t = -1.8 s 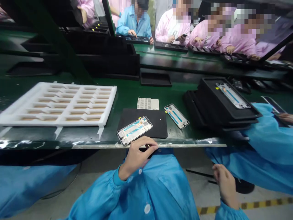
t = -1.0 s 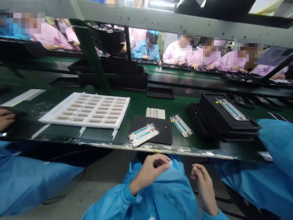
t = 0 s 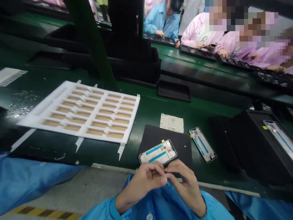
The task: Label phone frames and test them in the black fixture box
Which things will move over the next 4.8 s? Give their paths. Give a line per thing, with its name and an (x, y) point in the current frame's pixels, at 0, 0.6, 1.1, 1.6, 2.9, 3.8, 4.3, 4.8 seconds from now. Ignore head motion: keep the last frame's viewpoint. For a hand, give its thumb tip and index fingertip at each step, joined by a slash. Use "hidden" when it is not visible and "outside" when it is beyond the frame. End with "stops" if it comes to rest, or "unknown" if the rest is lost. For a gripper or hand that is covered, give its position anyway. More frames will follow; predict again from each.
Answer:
phone frame with blue strips: (158, 154) (158, 154) (158, 154) (158, 154) (158, 154) (160, 148) (166, 151) (165, 149)
left hand: (169, 180)/(165, 180) (178, 149)/(177, 152) (195, 159)/(195, 160) (189, 159)/(188, 159) (182, 169)/(185, 170) (158, 144)/(157, 139) (169, 151)/(172, 146) (175, 152)/(178, 148)
right hand: (167, 173)/(165, 173) (176, 146)/(176, 148) (199, 153)/(195, 153) (190, 150)/(188, 155) (182, 170)/(181, 172) (191, 153)/(189, 151) (182, 146)/(181, 146) (183, 152)/(178, 140)

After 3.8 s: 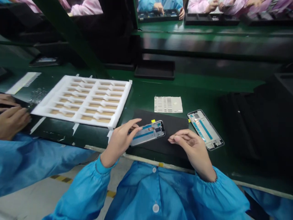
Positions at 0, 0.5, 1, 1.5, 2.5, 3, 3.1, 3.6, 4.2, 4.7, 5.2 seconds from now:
phone frame with blue strips: (146, 133) (149, 135) (146, 132) (150, 134) (150, 135) (157, 127) (157, 128) (157, 129) (157, 129) (153, 130) (152, 132)
left hand: (140, 128)/(141, 123) (148, 134)/(154, 130) (154, 135)/(158, 130) (153, 138)/(157, 136) (149, 136)/(158, 134) (163, 120)/(166, 120) (163, 120)/(166, 120) (162, 121)/(166, 120) (157, 127)/(164, 125) (152, 131)/(155, 128) (150, 132)/(154, 132)
right hand: (176, 137)/(175, 135) (167, 129)/(167, 130) (164, 135)/(156, 121) (168, 137)/(164, 131) (175, 130)/(171, 126) (176, 110)/(175, 112) (176, 110)/(175, 112) (177, 106)/(178, 109) (176, 119)/(179, 114) (160, 129)/(159, 127) (158, 132)/(157, 131)

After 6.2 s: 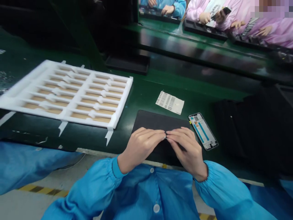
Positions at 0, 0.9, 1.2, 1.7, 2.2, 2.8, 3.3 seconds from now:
phone frame with blue strips: (163, 136) (161, 126) (162, 128) (160, 130) stops
left hand: (162, 138)/(165, 136) (160, 127)/(162, 126) (160, 128)/(163, 128) (159, 130)/(162, 129) stops
right hand: (170, 139)/(167, 137) (176, 138)/(174, 137) (181, 139)/(181, 136) (169, 130)/(166, 127) (168, 130)/(164, 129) (168, 133)/(162, 128) (171, 139)/(164, 131)

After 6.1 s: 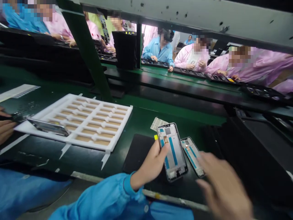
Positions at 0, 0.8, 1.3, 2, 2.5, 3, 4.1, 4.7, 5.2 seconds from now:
phone frame with blue strips: (172, 152) (160, 154) (160, 154) (160, 154) (160, 155) (157, 153) (164, 153) (155, 145) (155, 146)
shallow black tray: (270, 141) (180, 99) (156, 100) stops
white label sheet: (159, 125) (159, 125) (159, 125) (159, 125) (159, 125) (159, 125) (159, 125) (159, 125) (162, 130)
left hand: (171, 143)/(171, 134) (164, 147)/(166, 144) (164, 146)/(163, 145) (164, 147)/(162, 145) (164, 147)/(162, 148) (158, 154)/(155, 157) (164, 153)/(164, 153) (160, 138)/(163, 139) (158, 137)/(160, 138)
right hand: (190, 181)/(187, 164) (191, 114)/(193, 111) (170, 113)/(168, 113) (171, 136)/(169, 138) (179, 125)/(178, 128) (174, 146)/(175, 142) (174, 155)/(168, 153) (169, 123)/(168, 124) (162, 123)/(161, 125)

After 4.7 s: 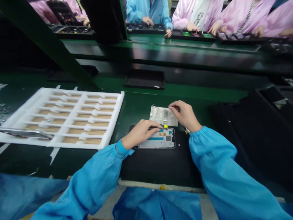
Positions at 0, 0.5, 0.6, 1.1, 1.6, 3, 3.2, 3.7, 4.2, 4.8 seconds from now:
phone frame with blue strips: (155, 138) (157, 138) (156, 138) (155, 139) (156, 150) (151, 155) (152, 156) (156, 154) (150, 163) (114, 158)
left hand: (160, 129)/(164, 129) (158, 126)/(161, 128) (158, 127)/(161, 128) (158, 129)/(161, 128) (152, 150)/(158, 146) (147, 156)/(151, 151) (147, 157)/(151, 154) (147, 157)/(152, 153) (141, 167)/(149, 162) (99, 159)/(104, 156)
right hand: (171, 108)/(169, 110) (162, 108)/(161, 111) (162, 109)/(161, 112) (166, 99)/(168, 102) (166, 137)/(165, 129) (152, 161)/(150, 155) (151, 160)/(151, 155) (165, 163)/(151, 156) (177, 159)/(176, 147) (171, 169)/(168, 159)

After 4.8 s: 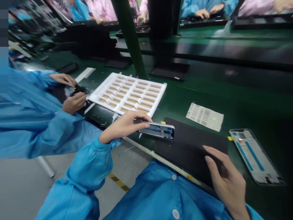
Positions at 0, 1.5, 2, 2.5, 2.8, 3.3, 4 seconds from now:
phone frame with blue strips: (155, 130) (129, 107) stops
phone frame with blue strips: hidden hidden (273, 165) (207, 131) (195, 135) stops
shallow black tray: hidden hidden hidden hidden (214, 74) (195, 70) (195, 70)

